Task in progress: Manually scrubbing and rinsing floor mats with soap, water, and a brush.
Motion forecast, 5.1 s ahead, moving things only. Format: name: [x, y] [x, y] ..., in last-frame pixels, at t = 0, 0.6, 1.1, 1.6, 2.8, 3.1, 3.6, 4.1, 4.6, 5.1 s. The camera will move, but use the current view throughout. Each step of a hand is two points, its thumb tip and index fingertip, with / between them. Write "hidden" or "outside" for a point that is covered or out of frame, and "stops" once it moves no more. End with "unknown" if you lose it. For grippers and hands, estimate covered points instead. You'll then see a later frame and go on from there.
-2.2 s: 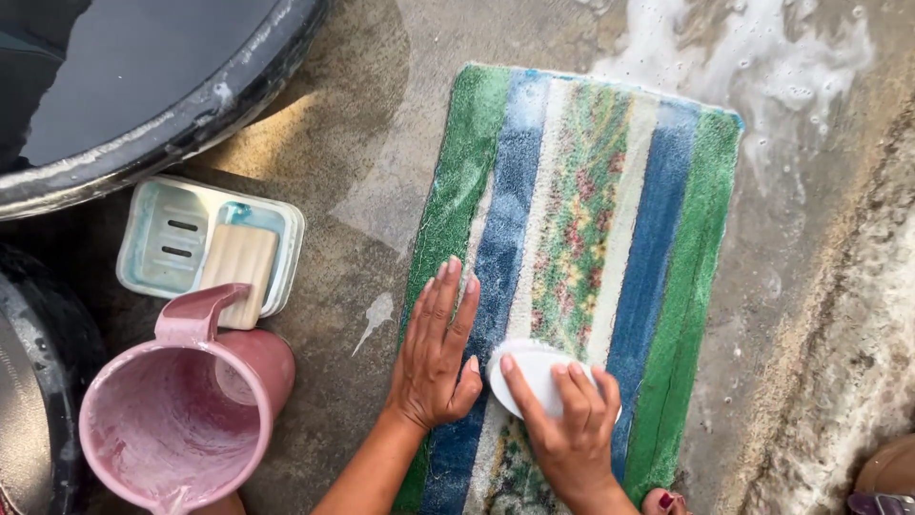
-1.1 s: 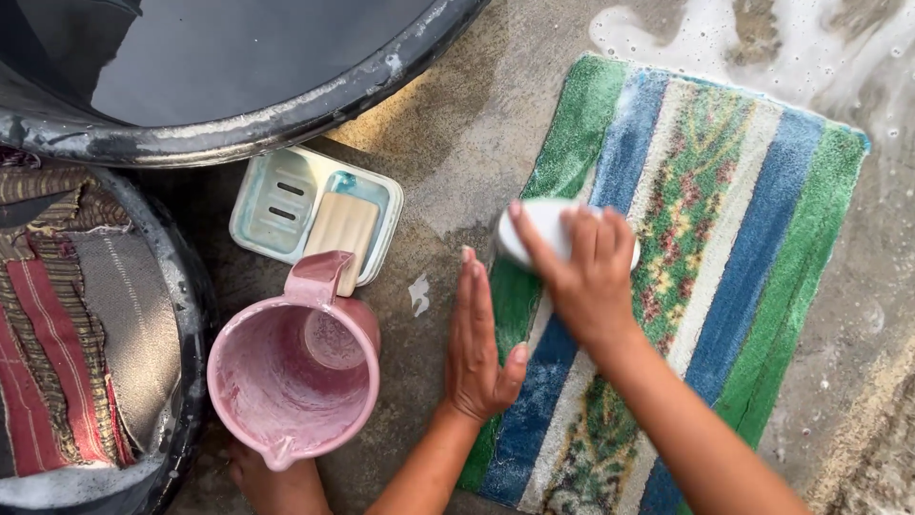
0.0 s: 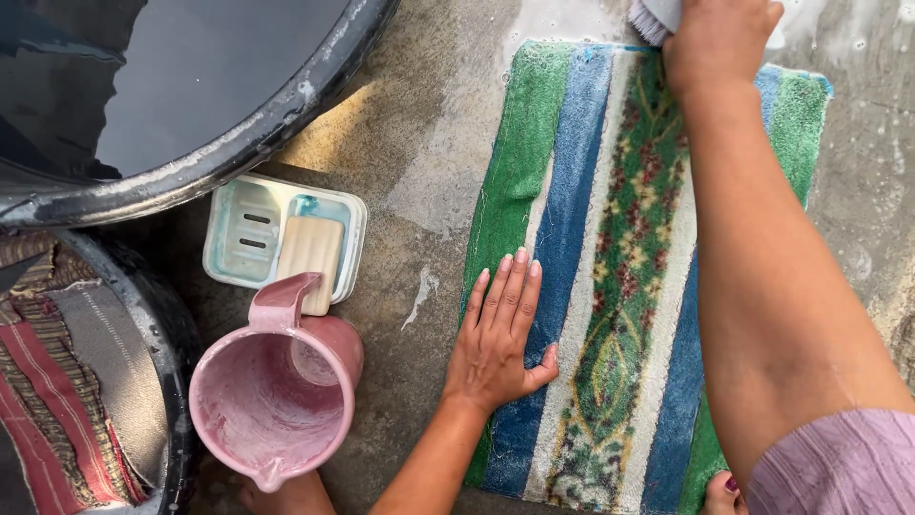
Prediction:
striped floral floor mat: [629, 279] [629, 279] [629, 279] [629, 279] [615, 284] [615, 299] [630, 424] outside outside [655, 301]
white oval scrub brush: [665, 14] [746, 167] [645, 323] hidden [674, 126] [665, 143] [626, 320] outside hidden [613, 510]
left hand: [551, 342]/[532, 264] [576, 333]/[576, 263] [577, 340]/[576, 268] [581, 340]/[581, 268] [587, 340]/[582, 269] [586, 346]/[583, 274] [593, 355]/[589, 294] [579, 311]/[591, 291] [555, 228]/[595, 199] [446, 226]/[491, 239]
right hand: [682, 47]/outside [745, 201]/[744, 154] [632, 320]/[613, 284] unknown

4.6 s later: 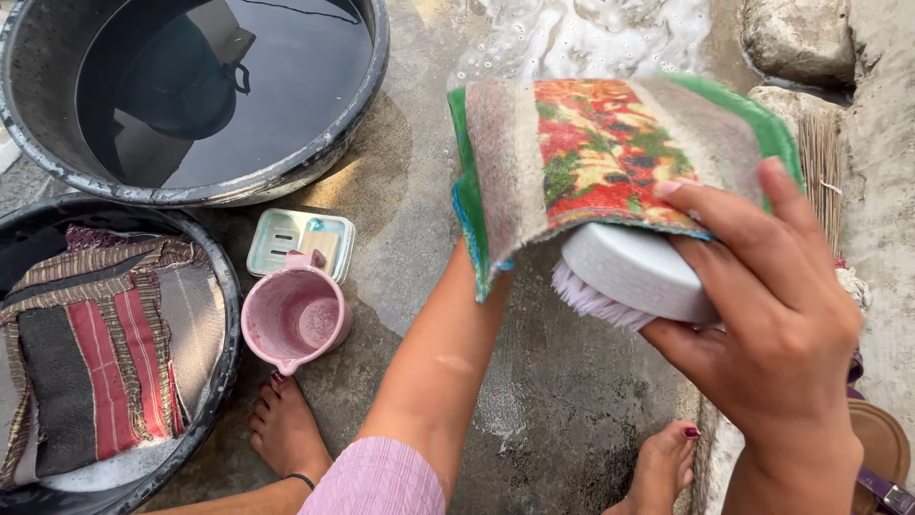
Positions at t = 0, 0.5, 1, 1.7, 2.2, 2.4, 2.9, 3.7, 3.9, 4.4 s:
striped floral floor mat: [608, 157] [520, 219] [519, 224] [514, 252] [529, 239] [519, 226] [516, 231] [509, 208] stops
white oval scrub brush: [636, 276] [530, 368] [525, 381] [579, 301] [581, 291] [585, 293] [588, 293] [590, 291] [586, 288] [501, 253]
left hand: [467, 202]/[490, 191] [410, 234]/[443, 248] [447, 261]/[446, 240] [439, 146]/[427, 158] [529, 195]/[534, 159] [526, 158]/[493, 115] [523, 176]/[518, 149] [473, 169]/[448, 124] [476, 238]/[451, 198] [445, 352]/[427, 308]
right hand: [632, 292]/[663, 242] [542, 380]/[535, 347] [537, 393]/[538, 364] [588, 295]/[564, 274] [594, 288]/[569, 274] [598, 289]/[573, 276] [602, 290]/[576, 277] [605, 287]/[580, 271] [601, 285]/[578, 266] [495, 274]/[506, 248]

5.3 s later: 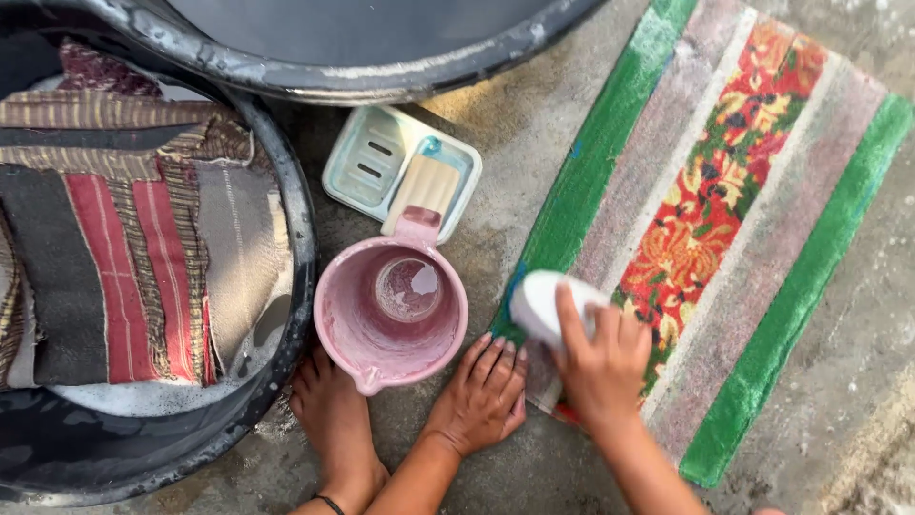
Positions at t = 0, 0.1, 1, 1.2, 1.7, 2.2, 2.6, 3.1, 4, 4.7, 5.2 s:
white oval scrub brush: [560, 309] [592, 216] [567, 295] [563, 419] [661, 374] [660, 353] [850, 185] [796, 213] [749, 250] stops
pink plastic water dipper: [392, 305] [392, 305] [392, 305] [392, 305] [392, 305] [392, 305] [392, 305] [392, 305] [404, 343] outside outside
left hand: [521, 403]/[520, 370] [520, 400]/[521, 358] [499, 393]/[471, 324] [495, 386]/[476, 322] [581, 352]/[591, 296] [579, 352]/[587, 292] [582, 344]/[590, 286] [607, 313]/[607, 251] [613, 311]/[607, 248] [323, 56]/[290, 26] [308, 46]/[303, 57]
right hand: [563, 328]/[566, 283] [591, 234]/[604, 190] [576, 320]/[585, 271] [568, 427]/[572, 378] [662, 374]/[670, 331] [665, 351]/[673, 305] [820, 233]/[866, 188] [784, 252]/[824, 199] [482, 349]/[464, 336] [481, 60]/[503, 21] [438, 42]/[429, 3]

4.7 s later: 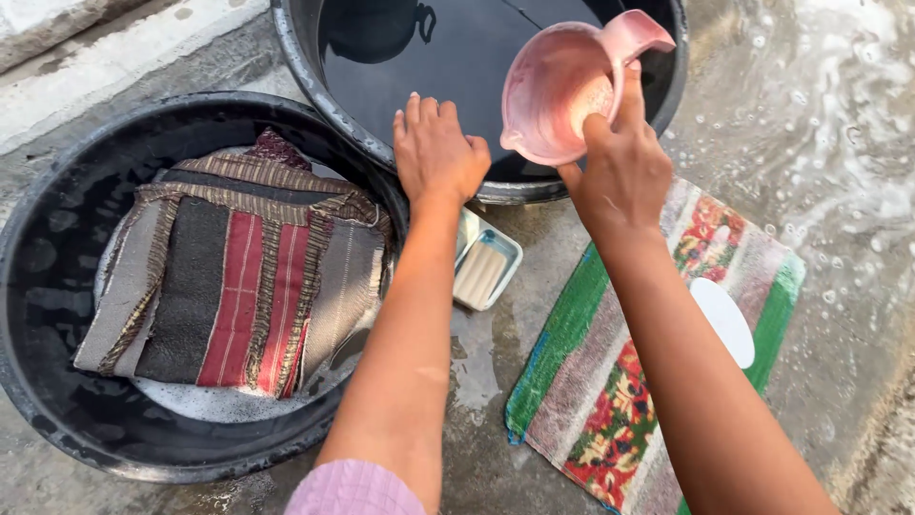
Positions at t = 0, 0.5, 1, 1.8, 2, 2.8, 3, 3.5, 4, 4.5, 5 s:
white oval scrub brush: [719, 323] [719, 323] [719, 323] [719, 323] [719, 323] [719, 323] [719, 323] [719, 323] [719, 323] [638, 386] [680, 304]
pink plastic water dipper: [572, 93] [516, 112] [506, 98] [685, 144] [730, 327] outside outside [863, 481] stops
left hand: [467, 133]/[449, 112] [459, 125]/[446, 131] [465, 124]/[443, 113] [461, 128]/[437, 86] [481, 152]/[468, 116] [655, 416]/[662, 360] [653, 412]/[685, 381] [656, 421]/[665, 355] [619, 430]/[635, 364] [608, 361]/[620, 311] [610, 356]/[620, 305]
right hand: [574, 160]/[596, 141] [512, 151]/[511, 128] [504, 143]/[521, 121] [631, 193]/[685, 228] [709, 360]/[772, 385] outside [835, 502]/outside outside [787, 477]/[796, 410] [622, 416]/[649, 345] [673, 320]/[727, 273]

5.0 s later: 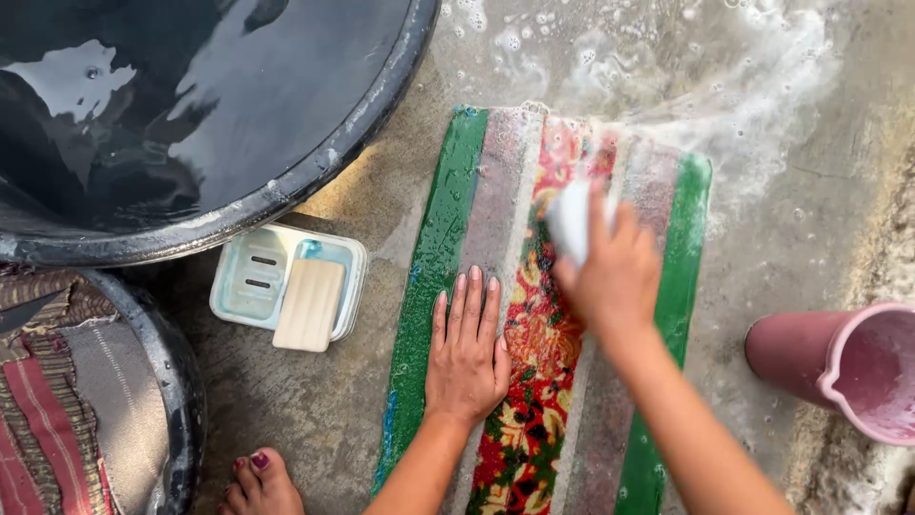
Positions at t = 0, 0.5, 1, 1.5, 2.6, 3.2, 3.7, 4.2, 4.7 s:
white oval scrub brush: [579, 222] [563, 246] [505, 239] [496, 171] [632, 200] [556, 426] [499, 476] [479, 433] [444, 311]
left hand: [500, 339]/[488, 278] [500, 337]/[487, 276] [499, 337]/[486, 273] [499, 340]/[489, 277] [503, 343]/[493, 282] [503, 346]/[493, 287] [482, 352]/[485, 296] [396, 458]/[358, 409] [391, 457]/[353, 404]
right hand: [577, 245]/[616, 167] [581, 256]/[617, 182] [513, 252]/[521, 179] [499, 207]/[505, 126] [617, 256]/[637, 192] [574, 423]/[563, 371] [516, 480]/[515, 421] [490, 422]/[485, 372] [453, 330]/[449, 284]

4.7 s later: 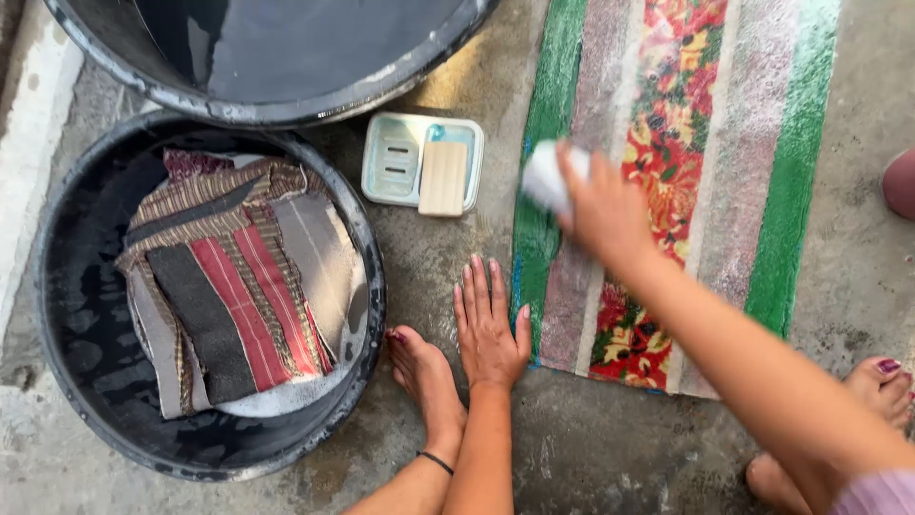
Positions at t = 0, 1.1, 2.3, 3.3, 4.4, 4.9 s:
white oval scrub brush: [558, 177] [611, 265] [830, 172] outside [607, 125] [546, 98]
left hand: [525, 307]/[489, 263] [493, 278]/[504, 283] [635, 287]/[627, 234] [634, 233]/[626, 176] [630, 226]/[616, 176] [625, 232]/[609, 184]
right hand: [568, 196]/[562, 144] [624, 286]/[630, 241] [819, 223]/[858, 141] [830, 46]/outside [626, 97]/[615, 45] [559, 88]/[537, 42]

